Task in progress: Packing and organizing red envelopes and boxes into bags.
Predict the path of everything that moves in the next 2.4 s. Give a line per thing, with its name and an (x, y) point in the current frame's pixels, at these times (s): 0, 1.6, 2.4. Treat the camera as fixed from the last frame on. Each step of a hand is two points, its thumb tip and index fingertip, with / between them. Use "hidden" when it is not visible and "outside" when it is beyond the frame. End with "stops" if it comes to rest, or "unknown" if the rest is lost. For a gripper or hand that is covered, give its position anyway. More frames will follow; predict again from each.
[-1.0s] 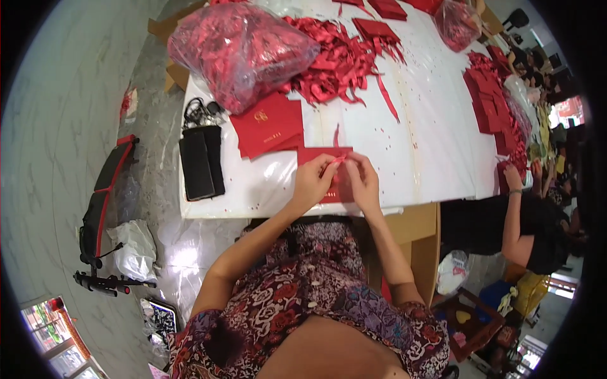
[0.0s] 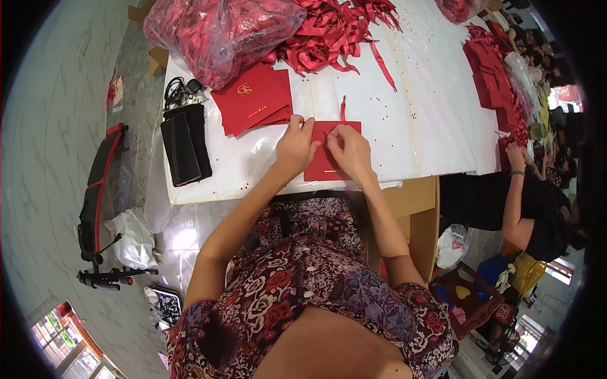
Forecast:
red paper envelope with gold print: (332, 153) (331, 169) (324, 172)
red satin ribbon: (342, 116) (336, 121) (337, 162)
left hand: (317, 144)/(311, 119) (322, 137)/(321, 135) (321, 150)/(322, 142)
right hand: (331, 138)/(336, 137) (326, 145)/(332, 140) (324, 137)/(323, 143)

